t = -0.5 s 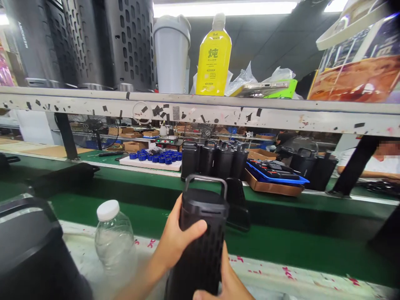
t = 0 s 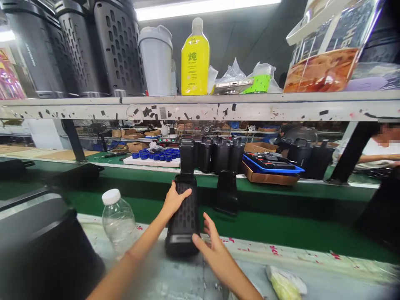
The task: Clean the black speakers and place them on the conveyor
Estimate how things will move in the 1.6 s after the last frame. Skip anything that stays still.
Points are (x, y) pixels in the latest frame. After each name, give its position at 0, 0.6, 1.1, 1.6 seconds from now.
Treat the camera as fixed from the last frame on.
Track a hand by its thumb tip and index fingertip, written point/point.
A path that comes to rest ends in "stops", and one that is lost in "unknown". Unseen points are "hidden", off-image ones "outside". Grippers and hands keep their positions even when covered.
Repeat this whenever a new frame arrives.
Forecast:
black perforated speaker with handle: (184, 217) (180, 215) (178, 221) (190, 222)
left hand: (189, 187)/(183, 181) (199, 234)/(188, 209) (181, 199)/(180, 200) (198, 219)/(164, 191)
right hand: (194, 232)/(203, 217) (239, 197)/(230, 194) (213, 209)/(211, 210) (204, 244)/(200, 200)

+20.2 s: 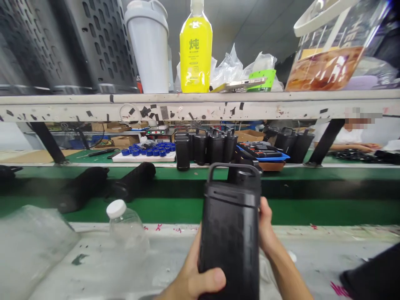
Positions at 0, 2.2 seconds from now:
black perforated speaker with handle: (230, 238) (165, 189)
right hand: (256, 189)/(236, 189) (310, 185)/(295, 186)

